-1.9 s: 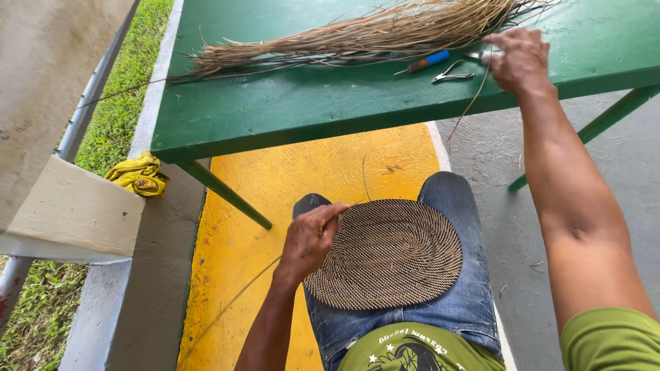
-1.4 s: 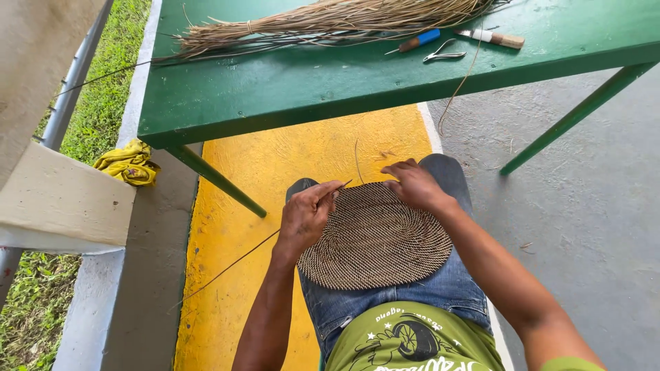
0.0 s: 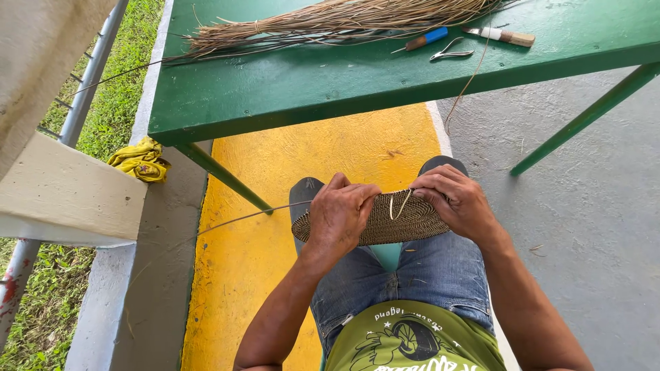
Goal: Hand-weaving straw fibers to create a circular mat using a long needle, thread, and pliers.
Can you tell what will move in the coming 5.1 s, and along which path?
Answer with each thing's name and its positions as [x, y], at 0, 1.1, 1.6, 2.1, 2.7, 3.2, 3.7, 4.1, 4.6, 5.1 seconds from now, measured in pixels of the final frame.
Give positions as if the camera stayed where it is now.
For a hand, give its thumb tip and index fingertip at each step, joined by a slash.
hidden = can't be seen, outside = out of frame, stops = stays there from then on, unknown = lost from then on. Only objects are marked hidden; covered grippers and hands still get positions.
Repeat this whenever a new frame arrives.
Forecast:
oval woven straw mat: [373, 217] [376, 218] [376, 219] [375, 217] [373, 191] [374, 207] stops
long thin brown reed strand: [237, 218] [230, 221] [228, 226] [227, 221] [223, 216] [225, 216] [224, 216] [224, 223] [224, 221] [223, 234]
left hand: [376, 199]/[377, 191] [374, 199]/[374, 192] [376, 200]/[375, 192] [374, 198]/[377, 192] [371, 186]/[370, 179] [371, 192]/[369, 188] [372, 190]/[369, 187] [378, 196]/[374, 189] [381, 187]/[375, 185] [373, 188]/[375, 180]
right hand: [417, 195]/[414, 186] [415, 197]/[412, 188] [413, 196]/[412, 187] [412, 194]/[410, 187] [411, 182]/[409, 177] [412, 186]/[411, 181] [410, 187]/[408, 179] [397, 193]/[393, 185] [395, 176]/[394, 173] [395, 150]/[392, 133]

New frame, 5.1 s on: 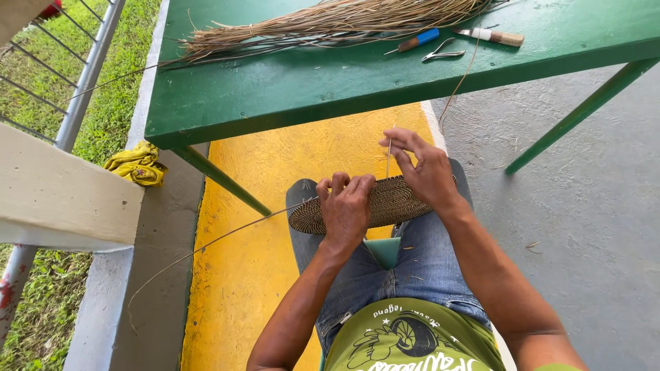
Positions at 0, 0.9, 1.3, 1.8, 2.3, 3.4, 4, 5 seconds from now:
right hand: [391, 150]/[388, 134] [394, 156]/[393, 150] [387, 171]/[384, 170] [388, 172]/[386, 170] [387, 176]/[386, 179] [383, 180]/[385, 186] [391, 178]/[389, 171] [383, 203]/[386, 199]

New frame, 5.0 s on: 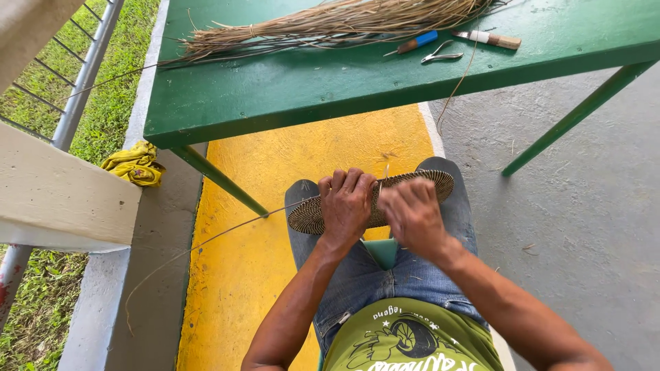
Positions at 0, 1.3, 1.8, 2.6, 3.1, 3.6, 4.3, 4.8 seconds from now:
left hand: [377, 186]/[373, 182] [368, 196]/[372, 185] [368, 198]/[370, 189] [370, 186]/[367, 181] [375, 186]/[366, 184] [373, 188]/[366, 185] [366, 192]/[367, 185] [370, 193]/[368, 186]
right hand: [383, 203]/[385, 199] [389, 171]/[388, 162] [387, 183]/[385, 179] [388, 187]/[383, 168] [386, 214]/[384, 213] [392, 183]/[397, 178] [392, 176]/[388, 168] [387, 181]/[384, 176]

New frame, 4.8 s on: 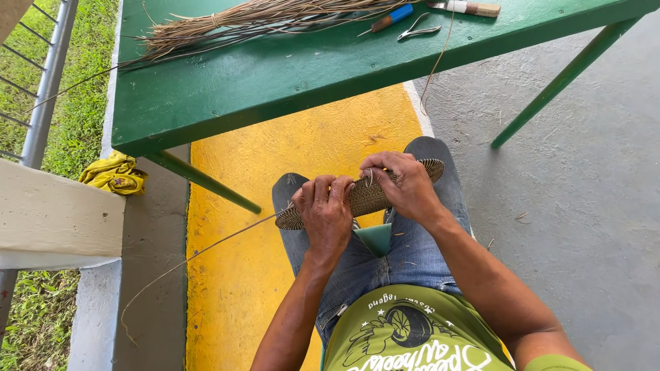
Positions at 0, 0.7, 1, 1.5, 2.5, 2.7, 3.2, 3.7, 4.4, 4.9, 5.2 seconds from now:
oval woven straw mat: [361, 196] [359, 196] [358, 195] [360, 189] [366, 159] [368, 179] [359, 192] [358, 190] [359, 195] stops
long thin brown reed strand: [211, 245] [208, 247] [206, 246] [207, 236] [218, 190] [215, 209] [209, 235] [206, 227] [204, 235] stops
left hand: [352, 187]/[349, 180] [350, 186]/[346, 181] [351, 186]/[346, 180] [350, 173]/[344, 169] [356, 142]/[352, 140] [362, 169]/[358, 166] [356, 189]/[351, 186] [357, 179]/[352, 176] [359, 183]/[352, 183] [364, 185]/[351, 184] [358, 187]/[352, 181]
right hand: [368, 173]/[364, 168] [363, 175]/[360, 170] [366, 175]/[363, 168] [480, 201]/[482, 191] [469, 248]/[469, 242] [494, 203]/[494, 200] [378, 185]/[379, 177] [371, 185]/[371, 176] [377, 191]/[376, 190] [370, 159]/[370, 148] [367, 167]/[362, 159]

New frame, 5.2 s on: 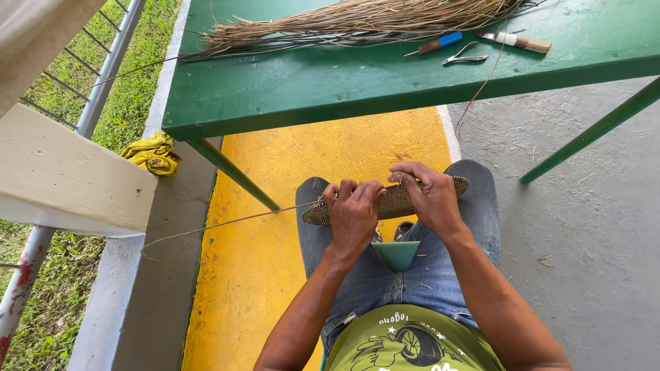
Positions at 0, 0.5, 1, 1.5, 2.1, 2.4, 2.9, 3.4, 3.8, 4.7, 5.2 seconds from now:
right hand: [397, 175]/[392, 167] [398, 178]/[392, 172] [395, 181]/[390, 179] [395, 188]/[389, 175] [389, 201]/[392, 202] [387, 202]/[393, 185] [394, 179]/[397, 171] [390, 180]/[385, 172] [394, 181]/[388, 175] [395, 183]/[388, 178] [400, 168]/[397, 164]

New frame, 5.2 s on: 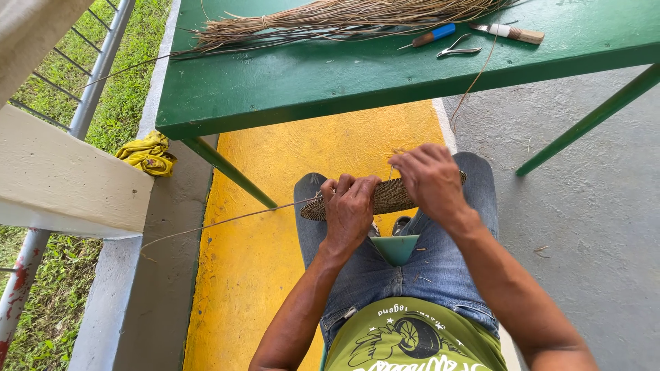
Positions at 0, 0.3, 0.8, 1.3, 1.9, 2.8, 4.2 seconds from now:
blue-handled awl: [432, 36] [432, 36] [437, 48] [442, 63] [397, 224] [392, 225] hidden
long thin brown reed strand: [231, 220] [230, 217] [232, 211] [234, 202] [233, 221] [237, 210] [233, 209]
left hand: [375, 189]/[377, 178] [374, 187]/[376, 179] [375, 183]/[376, 177] [383, 167]/[382, 163] [383, 180]/[382, 173] [386, 183]/[384, 181] [383, 186]/[381, 181]
right hand: [397, 165]/[395, 161] [456, 64]/[455, 70] [425, 43]/[415, 42] [442, 76]/[451, 60] [396, 212]/[394, 191] [400, 212]/[395, 194] [394, 185]/[396, 178]

